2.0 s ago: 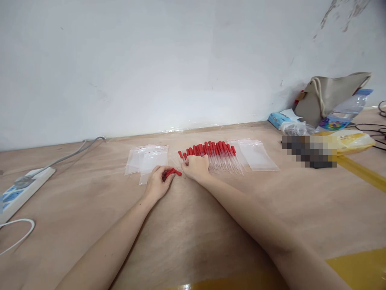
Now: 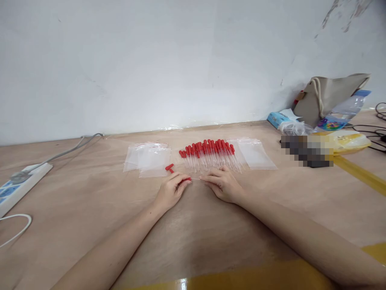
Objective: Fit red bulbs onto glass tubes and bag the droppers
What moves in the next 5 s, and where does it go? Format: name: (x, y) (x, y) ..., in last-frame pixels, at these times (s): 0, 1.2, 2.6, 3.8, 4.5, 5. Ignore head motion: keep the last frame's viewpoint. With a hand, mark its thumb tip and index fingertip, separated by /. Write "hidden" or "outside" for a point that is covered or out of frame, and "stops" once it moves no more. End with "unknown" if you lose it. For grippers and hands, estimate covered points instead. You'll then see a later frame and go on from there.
red rubber bulb: (186, 180) (194, 163) hidden hidden hidden hidden
clear glass dropper tube: (198, 180) (202, 169) hidden (186, 164) stops
red rubber bulb: (172, 171) (172, 168) (167, 167) (189, 183) (190, 186) (194, 185)
left hand: (189, 181)/(192, 180) (174, 170)/(177, 166) (168, 169)/(171, 163) (193, 184)/(194, 183) (194, 188)/(195, 189) (194, 188)/(197, 186)
right hand: (207, 182)/(200, 180) (205, 171)/(205, 176) (174, 159)/(177, 160) (210, 183)/(206, 183) (208, 183)/(204, 185) (208, 186)/(206, 191)

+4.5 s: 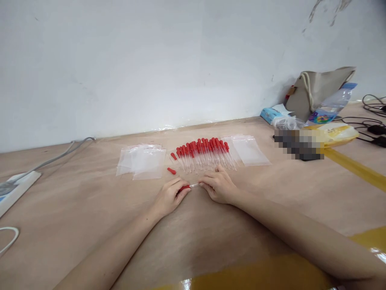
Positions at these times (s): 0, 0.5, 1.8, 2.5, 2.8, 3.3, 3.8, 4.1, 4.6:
red rubber bulb: (172, 171) (172, 171) (161, 169) (183, 181) (182, 181) (187, 187) (188, 188) (188, 190) (188, 191)
clear glass dropper tube: hidden hidden hidden (203, 176) (200, 179) (200, 184) (200, 185) (199, 187) (197, 190)
left hand: (189, 189)/(191, 189) (190, 188)/(192, 186) (164, 171)/(164, 168) (185, 183)/(187, 177) (185, 184)/(188, 180) (187, 189)/(192, 187) (190, 191)/(192, 189) (190, 193)/(193, 192) (190, 193)/(193, 193)
right hand: (203, 183)/(199, 184) (203, 186)/(201, 191) (173, 164)/(176, 165) (214, 175)/(209, 172) (211, 179)/(203, 179) (208, 183)/(205, 185) (208, 182)/(207, 184) (207, 182)/(210, 187) (201, 184)/(206, 195)

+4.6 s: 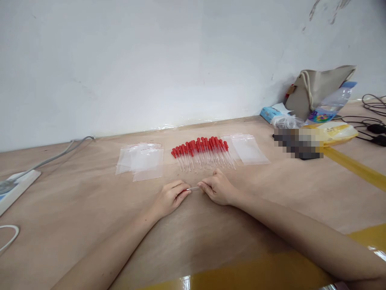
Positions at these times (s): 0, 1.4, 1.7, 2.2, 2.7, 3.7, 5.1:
red rubber bulb: (187, 190) (182, 187) (159, 172) (164, 152) (169, 155) stops
clear glass dropper tube: (195, 188) (193, 186) (170, 167) (171, 159) (177, 164) stops
clear zip bag: (250, 150) (250, 150) (250, 150) (250, 150) (247, 148) (198, 192) (198, 193)
left hand: (189, 192)/(192, 192) (189, 189)/(191, 186) (167, 171)/(169, 170) (168, 158)/(172, 157) (169, 169)/(171, 163) (180, 188)/(179, 189) (178, 209)/(187, 206)
right hand: (200, 183)/(205, 194) (199, 184)/(203, 192) (207, 175)/(205, 170) (215, 170)/(212, 167) (239, 154)/(242, 154) (209, 197)/(201, 187) (207, 199)/(200, 177)

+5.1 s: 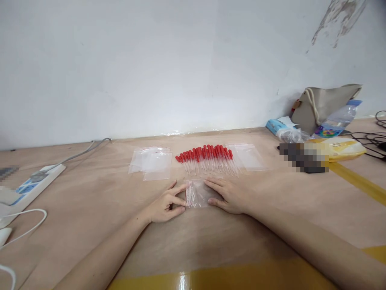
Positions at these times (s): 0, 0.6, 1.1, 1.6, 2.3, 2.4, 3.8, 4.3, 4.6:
clear zip bag: (203, 193) (202, 192) (201, 190) (200, 189) (201, 189) (201, 189) (209, 190) (205, 183) (204, 182)
glass dropper with red bulb: hidden (182, 165) (175, 158) (164, 182) (171, 188) (173, 189) (202, 185) (198, 179) (196, 180)
left hand: (183, 209)/(191, 207) (188, 165)/(182, 170) (177, 165)/(176, 170) (175, 185)/(173, 184) (173, 187)/(171, 190) (176, 190)/(172, 191) (203, 176)/(202, 162) (199, 172)/(199, 159) (192, 168)/(192, 159)
right hand: (210, 202)/(204, 181) (210, 202)/(204, 183) (210, 202)/(204, 184) (210, 202)/(203, 184) (210, 201)/(204, 184) (210, 201)/(204, 184) (207, 175)/(205, 159) (202, 169)/(200, 156) (204, 168)/(203, 155)

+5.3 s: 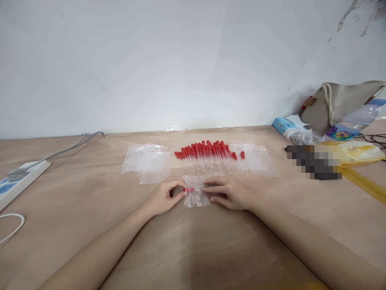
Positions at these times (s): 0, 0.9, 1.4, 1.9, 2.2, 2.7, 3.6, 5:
glass dropper with red bulb: (197, 189) (203, 189) (203, 186) (202, 186) (202, 186) (204, 186) (198, 190) (198, 188)
glass dropper with red bulb: hidden (183, 162) (186, 152) (168, 159) (166, 182) (190, 189) (197, 194) (197, 194)
left hand: (186, 191)/(189, 190) (181, 177)/(182, 176) (193, 150)/(190, 148) (164, 152)/(160, 148) (160, 178)/(156, 173) (185, 194)/(182, 186) (184, 199)/(182, 198) (196, 143)/(193, 143)
right hand: (213, 201)/(202, 190) (215, 197)/(205, 186) (212, 197)/(206, 183) (213, 197)/(206, 184) (212, 196)/(206, 184) (212, 197)/(205, 184) (214, 197)/(207, 187) (215, 197)/(209, 186)

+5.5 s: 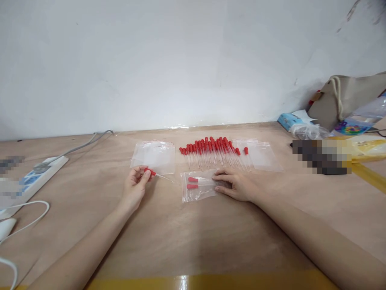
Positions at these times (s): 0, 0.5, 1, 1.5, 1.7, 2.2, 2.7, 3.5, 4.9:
glass dropper with red bulb: (157, 175) (159, 172) (171, 176) (198, 183) stops
glass dropper with red bulb: hidden hidden hidden hidden hidden hidden (186, 151) (164, 168) (194, 180)
left hand: (152, 170)/(148, 167) (152, 170)/(148, 167) (164, 175)/(160, 172) (190, 184)/(191, 181) (190, 187)/(188, 185) (185, 185)/(187, 185) (190, 141)/(189, 139) (156, 160)/(156, 158) (186, 188)/(185, 183)

